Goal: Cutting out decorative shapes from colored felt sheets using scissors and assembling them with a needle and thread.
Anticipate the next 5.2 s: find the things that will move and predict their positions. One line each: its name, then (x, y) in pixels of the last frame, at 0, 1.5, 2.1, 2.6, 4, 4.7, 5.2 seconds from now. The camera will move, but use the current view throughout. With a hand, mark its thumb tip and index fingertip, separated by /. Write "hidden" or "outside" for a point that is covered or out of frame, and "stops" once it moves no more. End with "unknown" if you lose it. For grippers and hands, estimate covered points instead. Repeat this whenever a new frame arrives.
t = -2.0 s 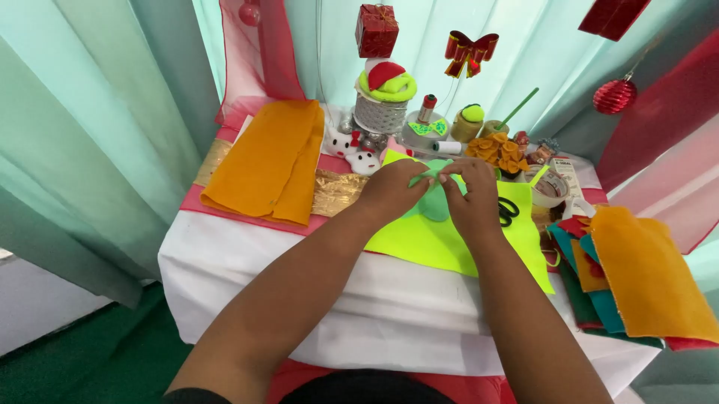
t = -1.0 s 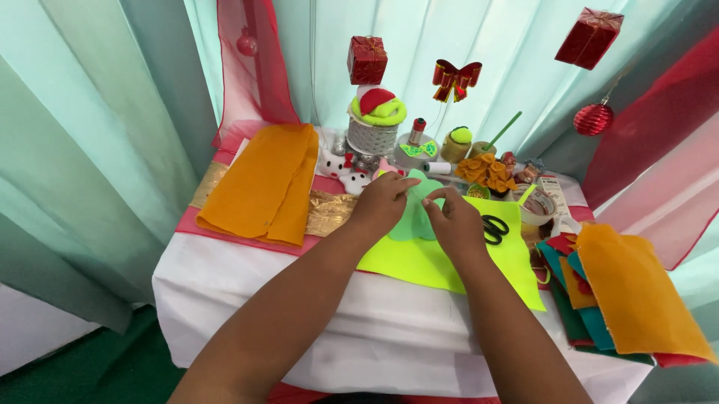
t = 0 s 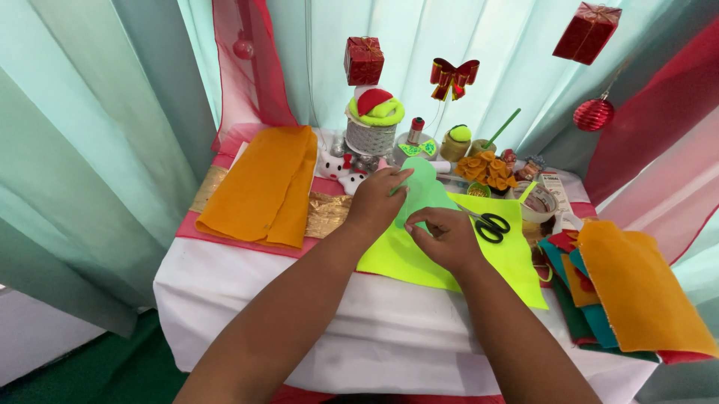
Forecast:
black-handled scissors: (484, 223) (484, 223) (484, 223) (484, 223) (471, 215) (483, 229) (447, 197)
sewing needle with thread: (408, 227) (422, 205) (418, 215) (416, 221) (422, 241) stops
left hand: (406, 186)/(412, 169) (410, 191)/(423, 175) (405, 186)/(415, 162) (404, 184)/(410, 160) (389, 178)/(404, 170) (401, 187)/(413, 182) (401, 184)/(410, 166)
right hand: (410, 228)/(406, 223) (425, 204)/(423, 206) (421, 215)/(417, 214) (416, 219)/(415, 219) (482, 209)/(478, 200) (493, 237)/(486, 225) (451, 210)/(449, 184)

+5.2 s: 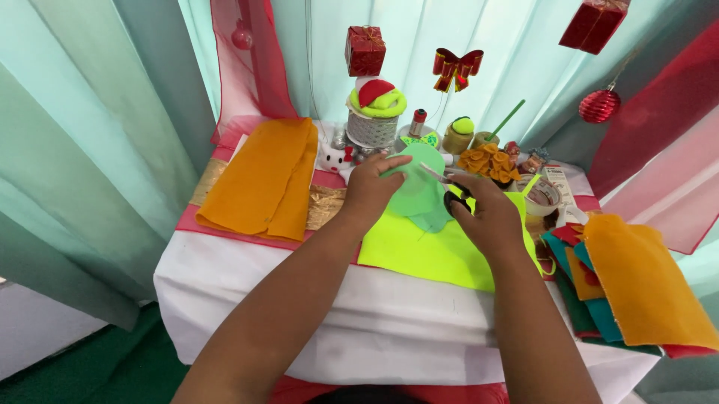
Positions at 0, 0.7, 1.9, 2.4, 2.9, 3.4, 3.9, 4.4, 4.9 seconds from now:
left hand: (403, 176)/(412, 158) (406, 176)/(410, 161) (407, 170)/(410, 158) (409, 172)/(414, 158) (414, 174)/(416, 159) (419, 177)/(420, 161) stops

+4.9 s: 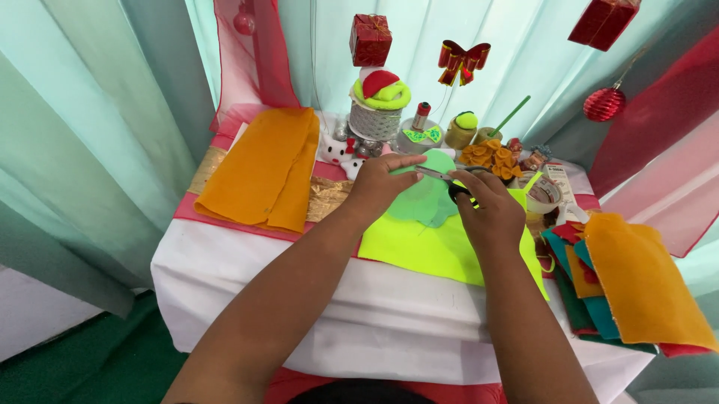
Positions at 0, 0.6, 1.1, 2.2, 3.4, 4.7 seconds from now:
mint green felt flower with orange center: (424, 183) (421, 183) (426, 180) (434, 185) (428, 166) (448, 208)
black-handled scissors: (453, 182) (485, 178) (479, 204) (479, 224) stops
left hand: (420, 176)/(423, 158) (416, 177)/(422, 161) (421, 177)/(427, 154) (428, 193)/(431, 180) (408, 169)/(419, 162) (420, 189)/(433, 171)
right hand: (461, 191)/(454, 170) (474, 192)/(488, 169) (451, 207)/(447, 194) (432, 206)/(441, 201) (514, 180)/(508, 184) (488, 201)/(486, 203)

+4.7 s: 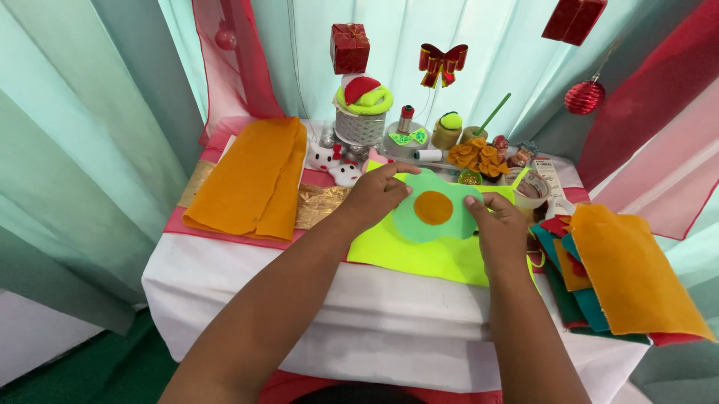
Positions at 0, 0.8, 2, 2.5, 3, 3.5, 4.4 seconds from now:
mint green felt flower with orange center: (434, 208) (437, 195) (414, 177) (400, 156) (387, 173) (369, 176) (392, 182)
plain mint green felt flower: (416, 212) (416, 212) (416, 212) (414, 203) (434, 168) (389, 156) (433, 177)
left hand: (404, 190)/(416, 171) (409, 191)/(411, 177) (414, 177)/(408, 163) (387, 154)/(383, 142) (374, 158)/(382, 161) (365, 148)/(376, 144) (375, 164)/(377, 166)
right hand: (472, 198)/(471, 200) (477, 200)/(470, 195) (430, 192)/(441, 137) (424, 187)/(441, 186) (454, 162)/(457, 159) (391, 194)/(383, 177) (454, 161)/(454, 158)

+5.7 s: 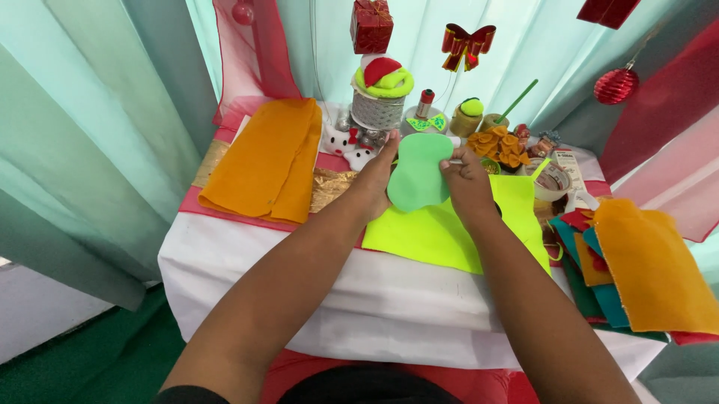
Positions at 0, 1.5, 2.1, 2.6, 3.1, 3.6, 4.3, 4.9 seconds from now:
mint green felt flower with orange center: (395, 175) (439, 163) (432, 172) (431, 174) (429, 169) (427, 167) (430, 170) (432, 179)
plain mint green felt flower: (422, 172) (440, 161) (432, 171) (431, 172) (429, 168) (427, 168) (430, 169) (432, 178)
left hand: (394, 129)/(413, 146) (418, 165)/(413, 165) (418, 149)/(413, 151) (418, 151)/(411, 157) (415, 149)/(409, 151) (417, 162)/(405, 137) (414, 148)/(412, 151) (430, 161)/(425, 153)
right hand: (448, 161)/(445, 160) (468, 149)/(467, 149) (461, 153)/(460, 150) (462, 154)/(458, 151) (451, 157)/(452, 152) (453, 158)/(455, 156) (460, 157)/(463, 153) (463, 156)/(460, 155)

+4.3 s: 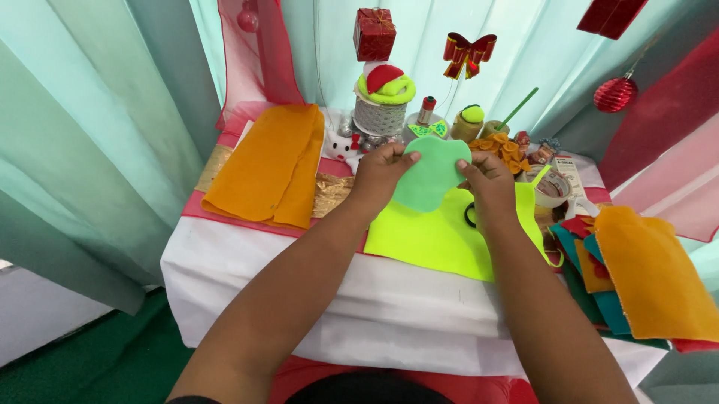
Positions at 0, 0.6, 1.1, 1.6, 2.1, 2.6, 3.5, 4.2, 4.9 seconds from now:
mint green felt flower with orange center: (430, 175) (432, 184) (429, 168) (440, 159) (433, 171) (432, 179) (423, 190) (421, 189) (443, 191)
left hand: (414, 154)/(412, 156) (431, 166)/(426, 158) (418, 154)/(409, 148) (420, 169)/(423, 151) (416, 162)/(412, 151) (428, 169)/(424, 158) (428, 165)/(420, 175) (426, 165)/(421, 167) (430, 168)/(429, 159)
right hand: (460, 162)/(463, 159) (463, 161)/(460, 161) (439, 174)/(446, 172) (465, 161)/(462, 161) (478, 163)/(483, 138) (461, 163)/(462, 168) (449, 172)/(451, 173) (450, 172)/(449, 172) (454, 172)/(466, 172)

